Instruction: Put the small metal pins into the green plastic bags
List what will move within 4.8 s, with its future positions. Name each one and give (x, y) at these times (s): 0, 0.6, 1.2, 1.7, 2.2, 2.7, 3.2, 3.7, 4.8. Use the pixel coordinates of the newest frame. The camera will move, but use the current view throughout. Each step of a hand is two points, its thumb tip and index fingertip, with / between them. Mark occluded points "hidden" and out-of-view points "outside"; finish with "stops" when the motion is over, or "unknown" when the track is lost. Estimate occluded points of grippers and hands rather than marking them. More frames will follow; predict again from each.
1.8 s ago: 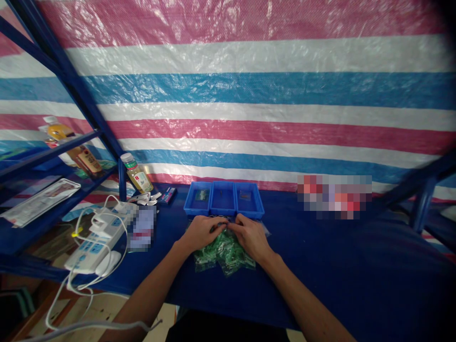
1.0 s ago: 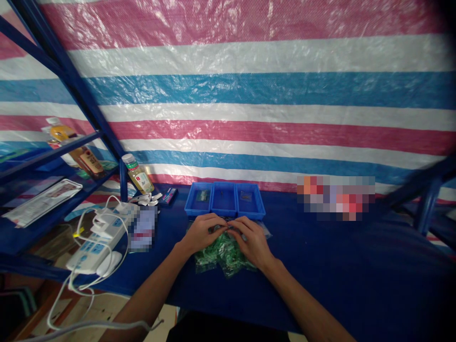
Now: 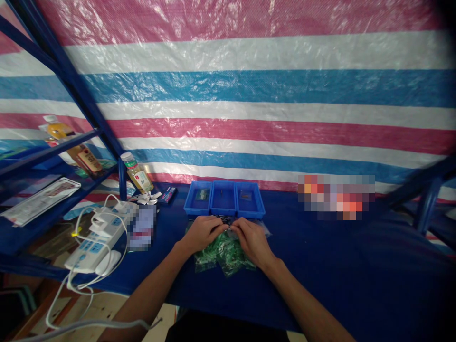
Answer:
small metal pin: (229, 226) (229, 225) (230, 224) (229, 225) (230, 226) (215, 199) (224, 192) stops
left hand: (227, 228)/(220, 233) (227, 230)/(228, 227) (227, 228)/(228, 226) (226, 228)/(227, 227) (227, 230)/(229, 229) (216, 208)/(215, 198) (219, 220)/(223, 217) (227, 230)/(229, 218) (226, 227)/(226, 225)
right hand: (233, 228)/(231, 232) (234, 229)/(228, 229) (237, 225)/(235, 228) (238, 227)/(232, 229) (235, 226)/(233, 231) (240, 221)/(237, 222) (241, 225)/(239, 222) (242, 220)/(240, 222) (234, 227)/(236, 223)

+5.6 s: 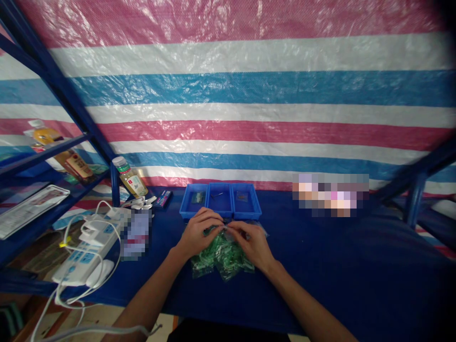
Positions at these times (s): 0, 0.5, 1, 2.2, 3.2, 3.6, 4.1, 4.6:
left hand: (222, 228)/(225, 226) (222, 228)/(228, 222) (221, 228)/(229, 221) (221, 227)/(223, 226) (223, 229)/(224, 227) (221, 227)/(229, 225) (224, 228)/(220, 234) (220, 224)/(218, 229)
right hand: (230, 230)/(225, 229) (232, 228)/(231, 226) (232, 229)/(227, 228) (235, 230)/(225, 225) (232, 230)/(227, 230) (234, 228)/(228, 227) (233, 228)/(232, 227) (242, 216)/(238, 211)

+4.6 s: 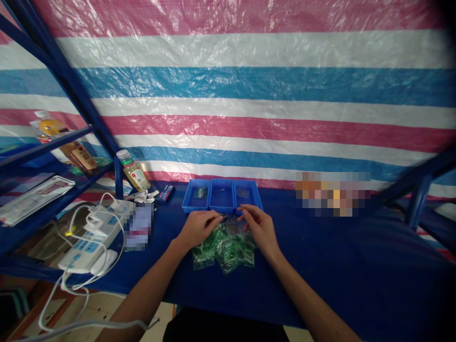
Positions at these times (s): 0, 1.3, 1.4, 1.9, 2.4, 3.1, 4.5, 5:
left hand: (221, 219)/(219, 224) (221, 221)/(221, 218) (222, 221)/(220, 219) (223, 217)/(223, 217) (228, 227)/(231, 225) (230, 228)/(230, 224) (227, 226)/(227, 230) (227, 227)/(227, 232)
right hand: (244, 212)/(240, 207) (230, 230)/(228, 230) (230, 230)/(228, 230) (231, 228)/(229, 229) (234, 224)/(229, 223) (234, 225)/(229, 227) stops

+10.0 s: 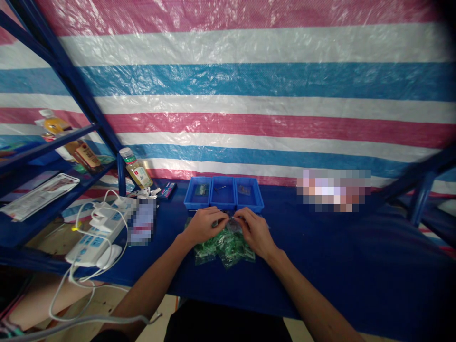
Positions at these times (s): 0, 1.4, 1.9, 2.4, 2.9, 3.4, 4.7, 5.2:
small green plastic bag: hidden hidden hidden hidden hidden (229, 230) (228, 220) (230, 218)
small metal pin: (231, 218) (231, 217) (232, 217) (216, 199) hidden hidden hidden hidden
left hand: (227, 221)/(229, 221) (226, 220)/(228, 220) (227, 220)/(228, 220) (215, 204)/(216, 198) (221, 214)/(225, 211) (222, 213)/(226, 209) (229, 224)/(226, 224) (226, 218)/(223, 221)
right hand: (238, 219)/(233, 221) (239, 218)/(234, 219) (240, 216)/(237, 221) (238, 217)/(233, 218) (224, 238)/(227, 231) (228, 228)/(233, 230) (232, 222)/(231, 223) (231, 221)/(235, 225)

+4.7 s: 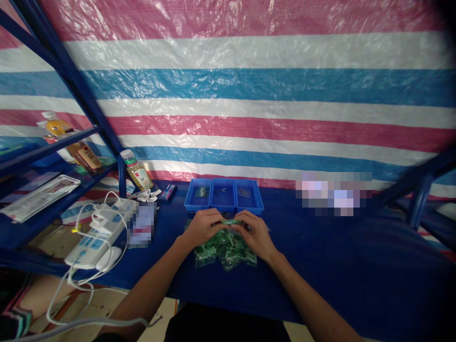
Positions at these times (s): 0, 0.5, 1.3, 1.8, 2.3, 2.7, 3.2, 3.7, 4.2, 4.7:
small green plastic bag: (229, 222) (230, 220) (230, 220) (231, 218) (230, 220) (230, 217) (231, 218) (230, 214) (200, 193) (203, 192)
left hand: (230, 227)/(227, 226) (227, 221)/(224, 223) (230, 225)/(228, 222) (225, 221)/(232, 219) (226, 220)/(228, 216) (228, 222)/(226, 215) (225, 219)/(232, 215) (228, 220)/(224, 218) (197, 197)/(201, 193) (204, 201)/(202, 205)
right hand: (233, 224)/(232, 226) (231, 224)/(236, 228) (235, 221)/(235, 228) (236, 221)/(236, 219) (236, 223)/(233, 219) (235, 221)/(237, 215) (238, 219)/(235, 215) (236, 219)/(240, 230) (235, 223)/(232, 223) (252, 210)/(247, 214)

